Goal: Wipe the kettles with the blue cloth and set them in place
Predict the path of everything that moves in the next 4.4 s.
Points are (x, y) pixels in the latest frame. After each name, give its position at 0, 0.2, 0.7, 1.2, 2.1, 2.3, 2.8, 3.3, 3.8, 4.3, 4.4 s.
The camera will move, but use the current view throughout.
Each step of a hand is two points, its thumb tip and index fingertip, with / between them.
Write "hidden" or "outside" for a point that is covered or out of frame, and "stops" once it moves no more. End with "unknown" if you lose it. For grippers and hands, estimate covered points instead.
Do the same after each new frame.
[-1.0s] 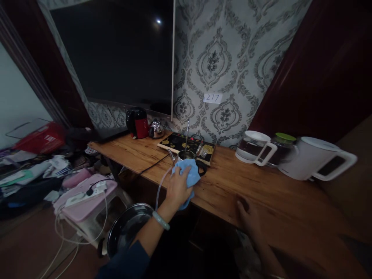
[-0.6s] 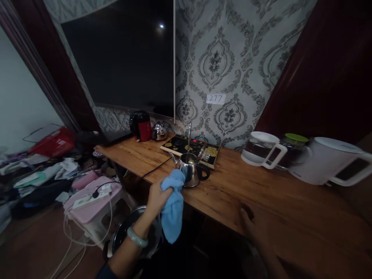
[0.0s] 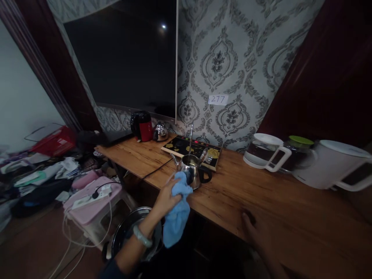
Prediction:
blue cloth: (177, 208) (187, 217) (191, 217) (198, 211) (181, 236) (160, 212) (138, 153) (137, 158) stops
left hand: (180, 196)/(185, 180) (183, 203)/(190, 186) (194, 205)/(200, 190) (203, 205)/(206, 192) (183, 215)/(188, 207) (159, 196)/(162, 187) (143, 155)/(140, 141) (162, 170)/(163, 173) (165, 170)/(165, 174) stops

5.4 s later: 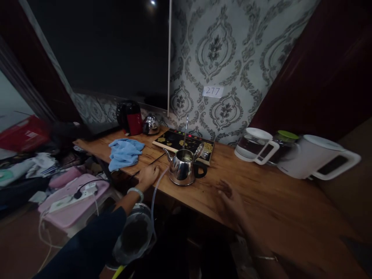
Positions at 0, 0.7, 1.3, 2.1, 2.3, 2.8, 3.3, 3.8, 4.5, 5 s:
right hand: (220, 189)/(220, 180) (199, 178)/(197, 172) (197, 175)/(194, 171) (198, 175)/(194, 173) (198, 175)/(194, 174) (198, 175)/(195, 176) (200, 175)/(196, 175) (199, 175)/(195, 174) stops

